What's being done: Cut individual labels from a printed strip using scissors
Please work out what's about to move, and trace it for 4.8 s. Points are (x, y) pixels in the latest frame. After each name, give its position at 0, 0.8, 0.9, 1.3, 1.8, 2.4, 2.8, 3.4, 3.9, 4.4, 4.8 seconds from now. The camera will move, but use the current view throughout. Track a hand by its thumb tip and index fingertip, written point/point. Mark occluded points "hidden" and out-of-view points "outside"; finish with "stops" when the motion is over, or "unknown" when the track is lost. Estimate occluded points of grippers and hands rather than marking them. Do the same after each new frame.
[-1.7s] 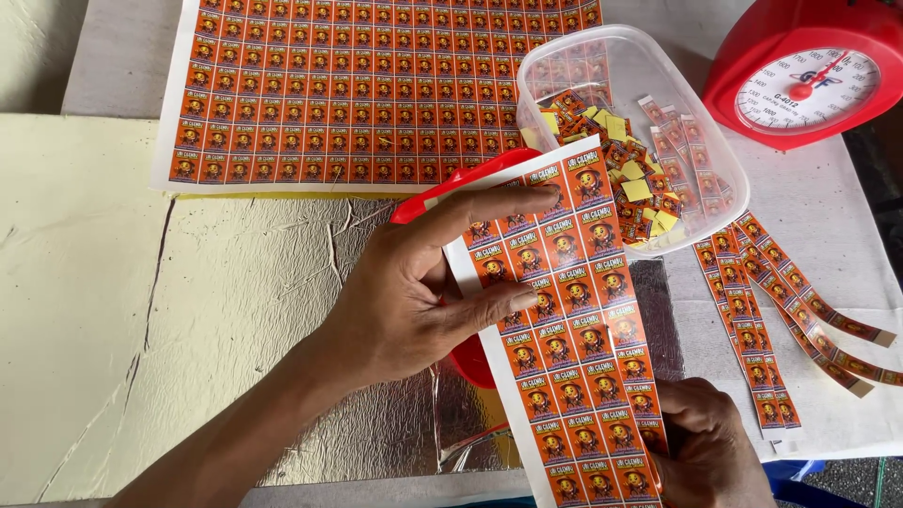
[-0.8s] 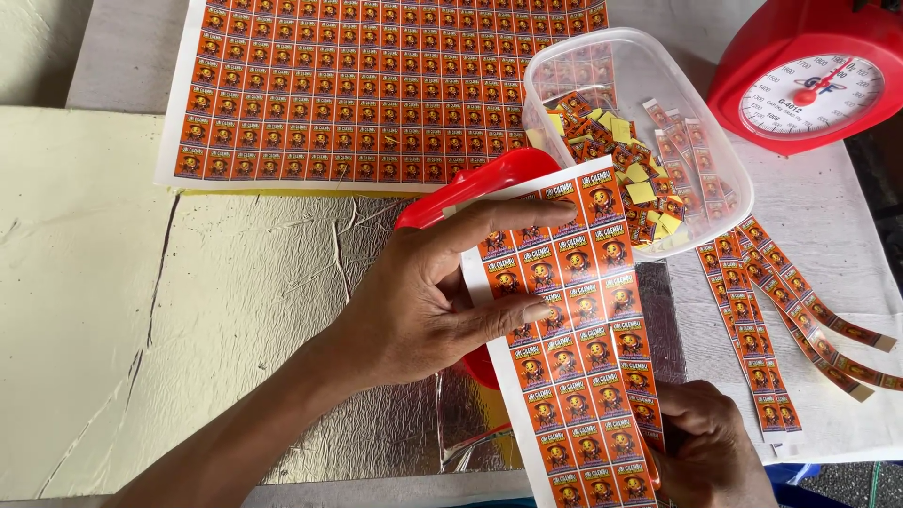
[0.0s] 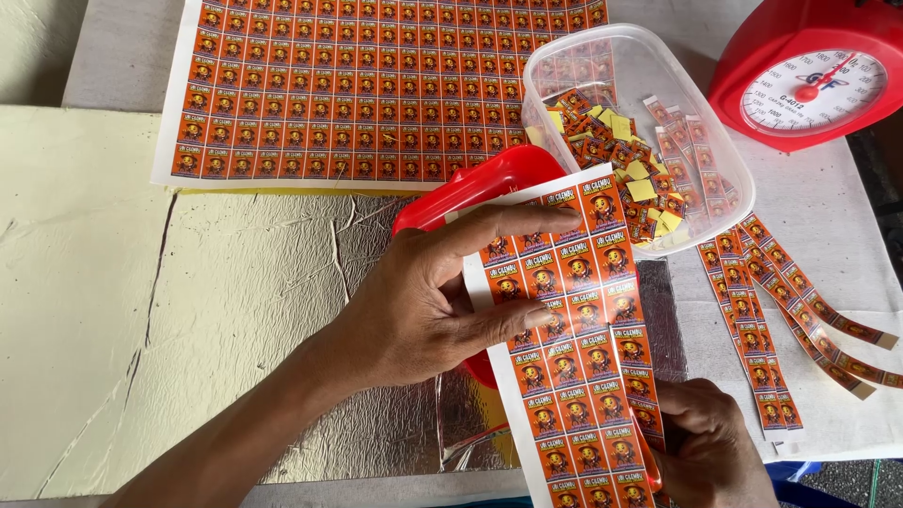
orange label sheet section: (567, 353) (567, 361) (568, 361) (571, 365) (572, 369) (568, 370) (568, 374) (570, 373) (572, 380) stops
red-handled scissors: (636, 430) (629, 413) (629, 414) (633, 413) (634, 414) (637, 425) (636, 425) (638, 424) (633, 414) stops
left hand: (541, 315)/(572, 229) (544, 328)/(577, 242) (546, 331)/(578, 241) (550, 335)/(584, 248) (555, 344)/(587, 258) (545, 313)/(573, 234) (545, 323)/(577, 243) (549, 326)/(581, 246) (552, 337)/(584, 251) (549, 336)/(586, 225) (551, 342)/(586, 236)
right hand: (601, 428)/(586, 399) (592, 428)/(592, 426) (595, 429)/(582, 400) (605, 423)/(589, 406) (601, 432)/(581, 403) (592, 436)/(577, 408) (587, 436)/(578, 397) (585, 423)/(576, 399) (599, 432)/(581, 404) (583, 439)/(580, 406) (593, 444)/(588, 425)

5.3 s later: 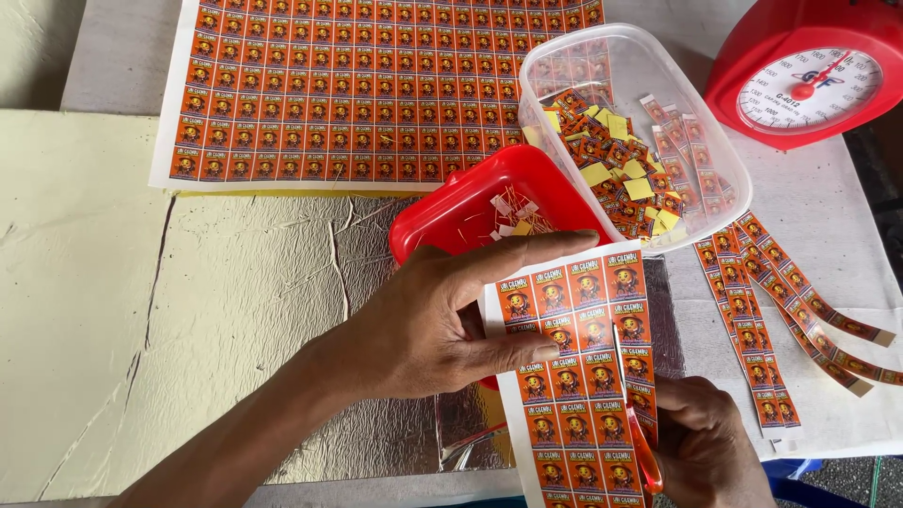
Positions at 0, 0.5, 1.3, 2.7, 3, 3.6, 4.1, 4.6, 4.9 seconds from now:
orange label sheet section: (571, 388) (570, 391) (576, 383) (582, 400) stops
left hand: (548, 352)/(586, 246) (550, 354)/(587, 247) (562, 362)/(592, 245) (565, 384)/(600, 265) (566, 386)/(601, 267) (568, 391)/(603, 277) (566, 388)/(602, 274) (565, 403)/(602, 278) (565, 363)/(603, 280)
right hand: (597, 438)/(582, 416) (600, 437)/(590, 397) (578, 452)/(571, 389) (581, 435)/(575, 387) (588, 432)/(578, 397) (590, 441)/(577, 401) (607, 438)/(581, 407) (597, 443)/(574, 399) (606, 436)/(595, 422)

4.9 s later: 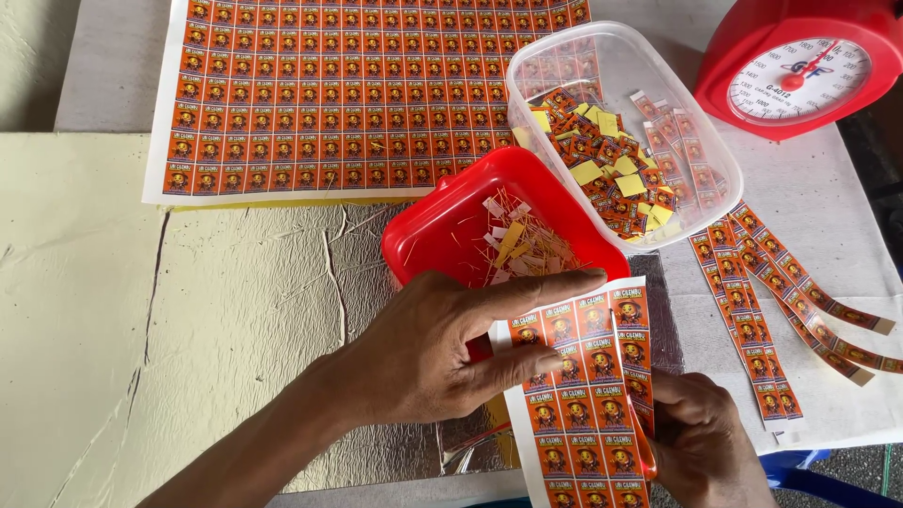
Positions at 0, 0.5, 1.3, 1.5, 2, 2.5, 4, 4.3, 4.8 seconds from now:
orange label sheet section: (576, 406) (579, 413) (576, 417) (577, 417) (573, 419) (564, 422) (551, 401) (554, 398) (547, 371)
red-handled scissors: (631, 404) (631, 405) (630, 401) (629, 401) (627, 398) (627, 401) outside (899, 54) (789, 197)
single-column orange label strip: hidden hidden hidden hidden hidden (636, 391) (851, 308) (806, 267) (729, 333)
left hand: (558, 364)/(593, 279) (561, 387)/(599, 289) (564, 392)/(588, 301) (562, 391)/(587, 303) (559, 393)/(586, 306) (557, 395)/(591, 314) (556, 348)/(579, 285) (557, 346)/(581, 286) (533, 291)/(544, 233)
right hand: (604, 433)/(594, 420) (601, 431)/(579, 402) (589, 434)/(574, 395) (594, 437)/(574, 393) (597, 430)/(570, 403) (592, 428)/(574, 407) outside/(851, 154) (872, 111)/(823, 93) (841, 88)/(874, 85)

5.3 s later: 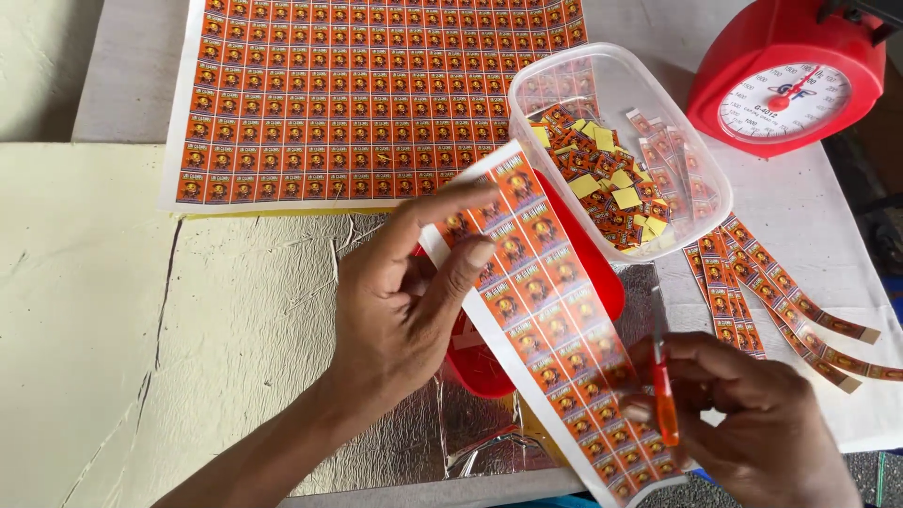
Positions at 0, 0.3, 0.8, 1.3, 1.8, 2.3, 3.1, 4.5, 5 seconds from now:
orange label sheet section: (550, 325) (545, 282) (516, 227) (501, 218) (457, 191) (461, 192) (471, 197) (483, 197) (483, 196)
red-handled scissors: (660, 364) (657, 358) (623, 336) (652, 323) (637, 416) (618, 416) stops
left hand: (484, 248)/(490, 202) (515, 288)/(496, 186) (512, 279)/(504, 184) (533, 310)/(537, 200) (508, 274)/(490, 168) (499, 299)/(514, 197) (501, 297)/(525, 202) (517, 310)/(537, 208) (516, 311)/(539, 210)
right hand: (633, 417)/(634, 366) (616, 399)/(637, 344) (581, 379)/(595, 329) (596, 366)/(607, 332) (632, 476)/(610, 412) (605, 473)/(585, 419) (605, 473)/(595, 419) (607, 477)/(600, 438) (607, 478)/(600, 441)

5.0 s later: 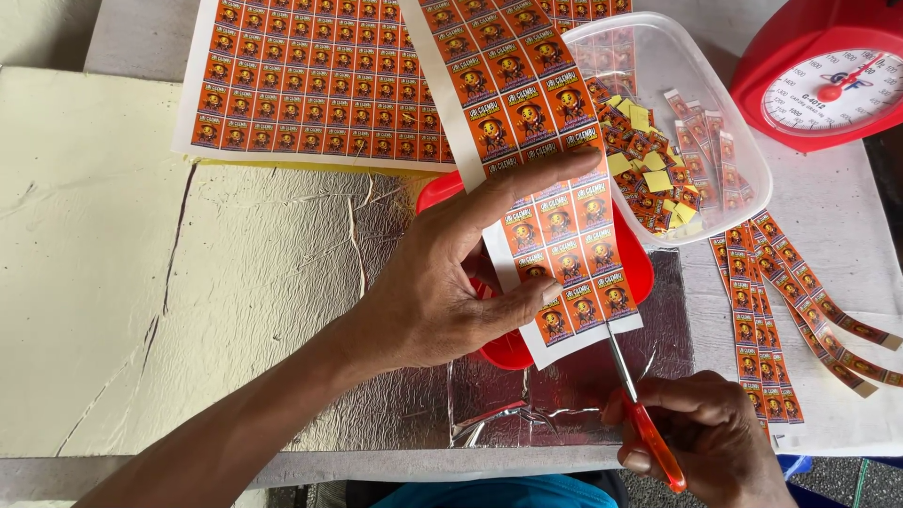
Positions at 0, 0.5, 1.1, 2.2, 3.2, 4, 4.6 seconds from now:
orange label sheet section: (526, 148) (528, 152) (533, 154) (543, 172) (548, 188) (551, 195) (544, 180)
left hand: (548, 276)/(588, 167) (550, 283)/(592, 170) (552, 292)/(596, 171) (559, 300)/(600, 170) (569, 316)/(610, 185) (566, 327)/(613, 187) (549, 253)/(557, 141)

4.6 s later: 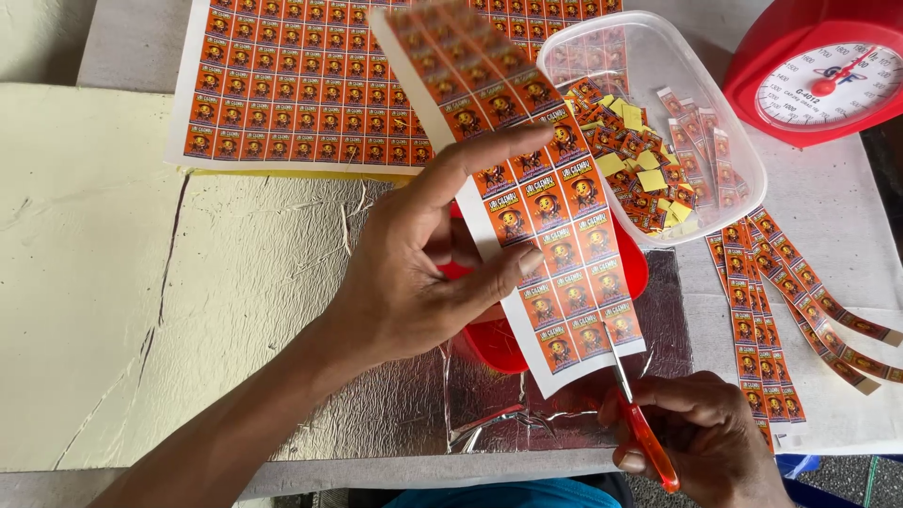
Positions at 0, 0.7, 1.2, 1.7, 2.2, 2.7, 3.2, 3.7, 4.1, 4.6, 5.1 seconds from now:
orange label sheet section: (529, 183) (524, 195) (527, 197) (531, 206) (535, 211) (534, 214) (537, 219) (542, 228) (546, 235) (547, 237) (552, 248)
left hand: (536, 257)/(540, 145) (540, 282)/(567, 165) (540, 283)/(568, 168) (544, 294)/(574, 174) (548, 305)/(580, 182) (547, 304)/(580, 183) (553, 317)/(588, 199) (554, 318)/(595, 196) (561, 330)/(599, 209) (563, 332)/(601, 208) (568, 343)/(610, 222)

